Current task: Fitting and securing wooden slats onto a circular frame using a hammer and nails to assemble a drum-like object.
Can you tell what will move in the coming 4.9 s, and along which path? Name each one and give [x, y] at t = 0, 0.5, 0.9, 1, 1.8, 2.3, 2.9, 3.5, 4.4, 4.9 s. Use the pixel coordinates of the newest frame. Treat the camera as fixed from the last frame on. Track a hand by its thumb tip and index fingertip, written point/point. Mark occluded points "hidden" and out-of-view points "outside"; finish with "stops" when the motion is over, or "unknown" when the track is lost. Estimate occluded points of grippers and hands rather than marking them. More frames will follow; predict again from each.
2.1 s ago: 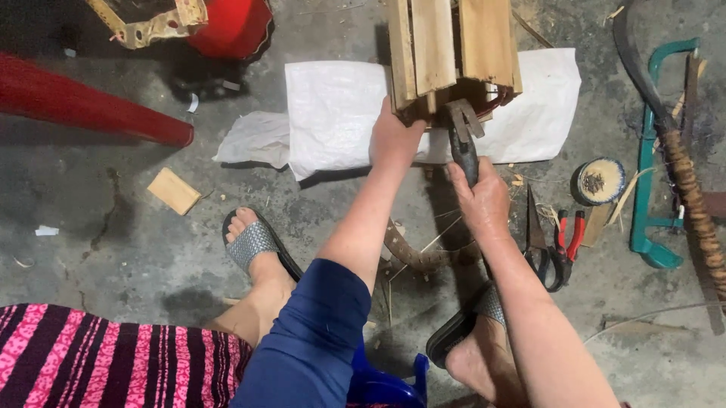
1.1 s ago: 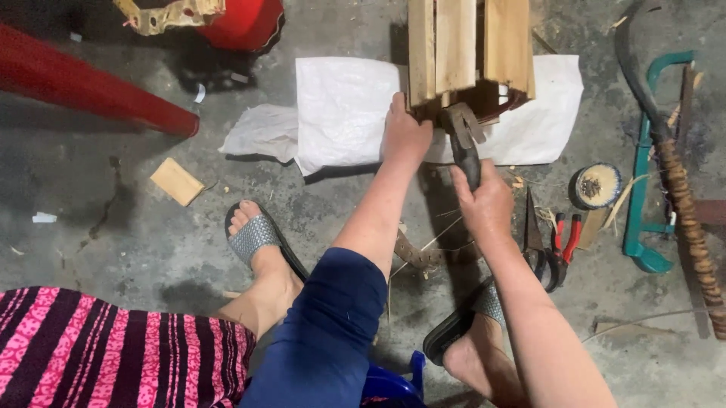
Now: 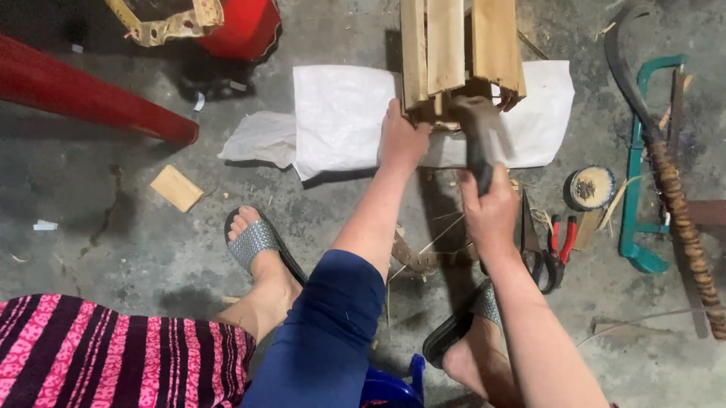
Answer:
wooden slatted drum body: [462, 54] [469, 56] [448, 56] [449, 54] [433, 39] [425, 87] [427, 169] [440, 72] [437, 59] [437, 62]
claw hammer with black handle: [481, 176] [479, 178] [507, 226] [505, 227] [463, 225] [504, 236] stops
left hand: [420, 124]/[406, 109] [419, 131]/[407, 113] [415, 111]/[393, 106] [413, 110]/[394, 106] [394, 100]/[378, 97] [342, 125]/[348, 112] [329, 132]/[345, 123] [397, 96]/[382, 74] [405, 143]/[396, 142] [404, 139]/[399, 143]
right hand: [460, 171]/[480, 184] [454, 174]/[472, 187] [476, 204]/[484, 222] [473, 205]/[482, 220] [437, 221]/[453, 217] [524, 153]/[505, 147] [495, 156]/[489, 142] [455, 146]/[472, 125] [433, 138]/[442, 132] [436, 140]/[451, 133]

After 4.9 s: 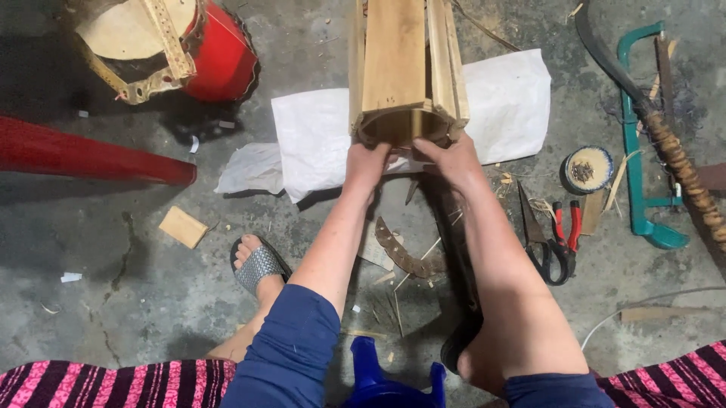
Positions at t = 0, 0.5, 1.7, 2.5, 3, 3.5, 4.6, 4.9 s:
wooden slatted drum body: [405, 68] [406, 70] [415, 70] [415, 67] [427, 66] [417, 70] [404, 63] [398, 56]
left hand: [387, 145]/[385, 149] [384, 147]/[384, 145] [392, 144]/[394, 149] [394, 149]/[390, 145] [398, 136]/[398, 142] [398, 143]/[399, 149] stops
right hand: [414, 142]/[431, 132] [434, 147]/[437, 138] [442, 133]/[447, 141] [437, 123]/[440, 127] [449, 113]/[447, 115] [441, 124]/[444, 132] [435, 130]/[436, 139] [515, 147]/[511, 135]

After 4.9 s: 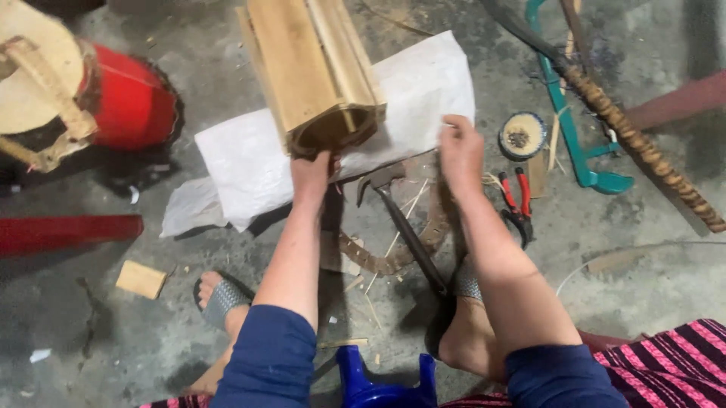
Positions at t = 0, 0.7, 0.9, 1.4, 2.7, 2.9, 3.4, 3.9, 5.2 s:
wooden slatted drum body: [311, 68] [311, 71] [311, 70] [306, 74] [302, 78] [308, 77] [307, 75] [308, 74] [333, 80]
small metal nail: hidden hidden hidden hidden hidden hidden hidden [521, 142] [391, 152]
right hand: [448, 132]/[443, 121] [517, 149]/[528, 150] [526, 145]/[534, 147] [531, 141]/[535, 150] [519, 138]/[526, 138] [526, 138]/[532, 142] [523, 140]/[530, 142] [533, 145]/[534, 145] [401, 155]/[398, 152]

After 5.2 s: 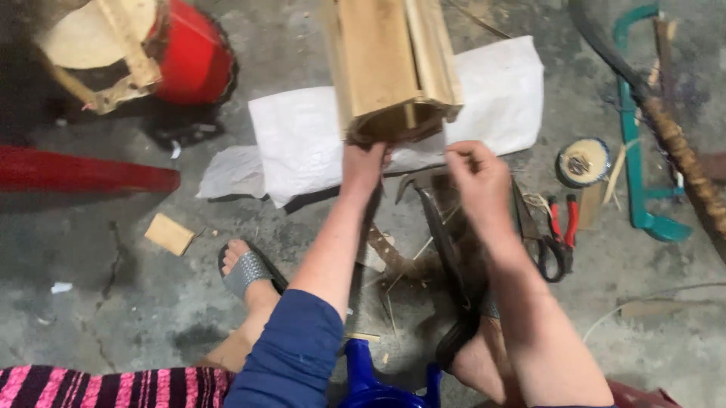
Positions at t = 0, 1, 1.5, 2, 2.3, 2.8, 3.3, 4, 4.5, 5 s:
wooden slatted drum body: [392, 63] [399, 68] [398, 67] [400, 68] [401, 70] [398, 73] [399, 74] [403, 77] [403, 80] [397, 76]
left hand: [383, 136]/[390, 146] [385, 137]/[393, 147] [385, 157]/[383, 151] [395, 142]/[391, 139] [396, 142]/[392, 142] [390, 145]/[389, 138] [394, 142]/[392, 141] [391, 137]/[386, 150] stops
right hand: [451, 157]/[449, 153] [406, 135]/[415, 141] [404, 134]/[413, 142] [407, 138]/[415, 144] [406, 138]/[410, 144] [396, 140]/[400, 141] stops

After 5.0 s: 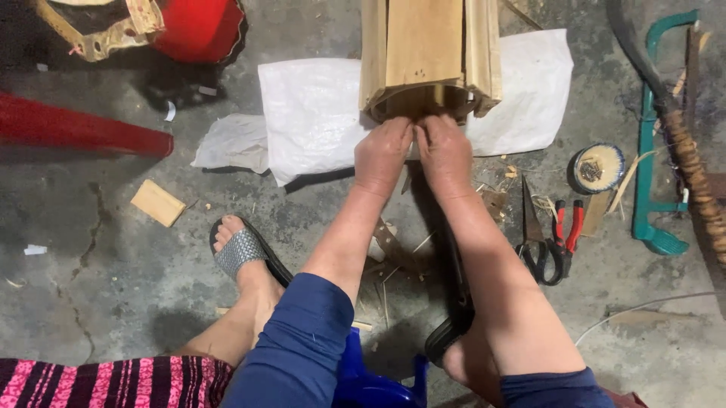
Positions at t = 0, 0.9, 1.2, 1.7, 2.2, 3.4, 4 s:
wooden slatted drum body: [430, 57] [433, 39] [435, 36] [435, 38] [440, 42] [436, 38] [432, 42]
claw hammer with black handle: [441, 227] [447, 212] [460, 208] [450, 181] [441, 177] [446, 178] [458, 207]
left hand: [411, 123]/[404, 133] [412, 126]/[405, 136] [414, 129]/[406, 136] [414, 128]/[409, 130] [407, 139]/[403, 143] [401, 126]/[409, 118] [391, 136]/[407, 126]
right hand: [417, 129]/[422, 129] [443, 215]/[458, 208] [439, 205]/[451, 206] [433, 174]/[448, 176] [422, 169]/[442, 172] [433, 164]/[438, 176] [446, 205]/[465, 199]

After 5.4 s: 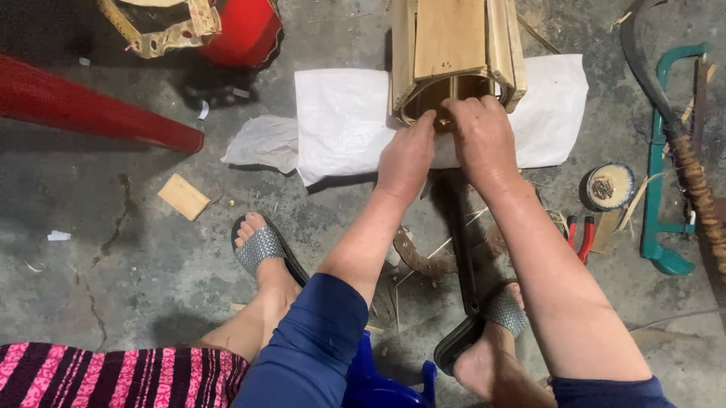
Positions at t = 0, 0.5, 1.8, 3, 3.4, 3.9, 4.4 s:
claw hammer with black handle: [459, 232] [459, 232] [459, 232] [465, 219] [489, 191] [476, 178] [470, 179]
left hand: [427, 132]/[430, 113] [424, 138]/[429, 120] [432, 126]/[432, 124] [442, 129]/[436, 128] [441, 128]/[434, 128] [431, 134]/[432, 124] [430, 132]/[426, 132]
right hand: [448, 112]/[442, 103] [451, 113]/[443, 109] [445, 119]/[443, 121] [456, 224]/[474, 208] [466, 185]/[488, 167] [456, 174]/[480, 147] [449, 179]/[475, 153]

